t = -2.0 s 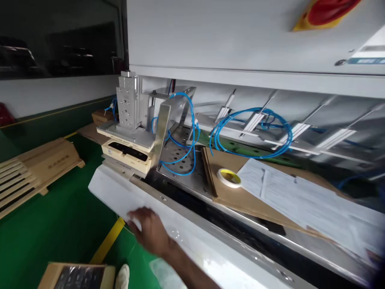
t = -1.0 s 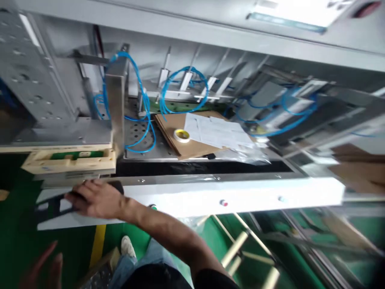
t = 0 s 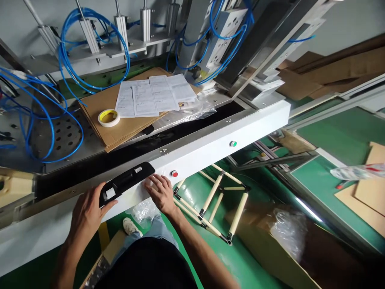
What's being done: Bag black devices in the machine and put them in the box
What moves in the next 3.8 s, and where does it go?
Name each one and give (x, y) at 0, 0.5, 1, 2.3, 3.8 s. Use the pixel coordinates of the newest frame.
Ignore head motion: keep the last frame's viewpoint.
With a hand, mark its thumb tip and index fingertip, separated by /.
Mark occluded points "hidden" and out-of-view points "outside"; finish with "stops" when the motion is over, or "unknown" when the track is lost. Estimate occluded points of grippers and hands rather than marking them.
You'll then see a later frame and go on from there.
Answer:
long black plastic device: (126, 181) (138, 171) (137, 172) (122, 177) (123, 180)
clear plastic sleeve bag: hidden hidden hidden (140, 158) (132, 158)
left hand: (115, 198)/(104, 183) (127, 184)/(118, 171) (127, 183)/(119, 172) (105, 187)/(104, 189) (122, 185)/(119, 171)
right hand: (148, 187)/(141, 181) (148, 188)/(142, 181) (148, 187)/(142, 181) (144, 171)/(136, 169) (134, 178)/(127, 175)

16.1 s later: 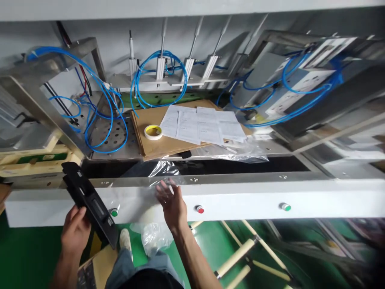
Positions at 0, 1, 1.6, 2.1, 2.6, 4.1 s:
long black plastic device: (91, 204) (97, 196) (29, 166) (27, 157) (26, 149) (35, 159)
clear plastic sleeve bag: (161, 174) (152, 169) stops
left hand: (82, 205)/(94, 205) (94, 185)/(106, 186) (47, 210)/(55, 202) (52, 211)/(61, 205) (25, 190)/(34, 184) (119, 221)/(119, 207)
right hand: (176, 181)/(168, 179) (179, 216)/(183, 222) (55, 176)/(59, 158) unknown

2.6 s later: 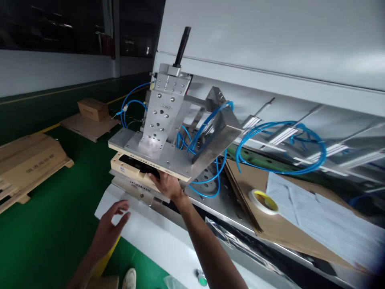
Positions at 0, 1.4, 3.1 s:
long black plastic device: (141, 167) (151, 185) (151, 185)
left hand: (127, 209)/(126, 200) outside outside
right hand: (151, 171)/(155, 162) outside outside

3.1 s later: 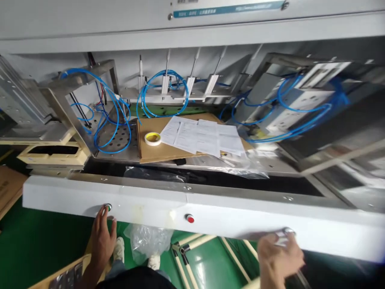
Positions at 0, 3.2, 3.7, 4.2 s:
left hand: (112, 219)/(108, 206) outside outside outside

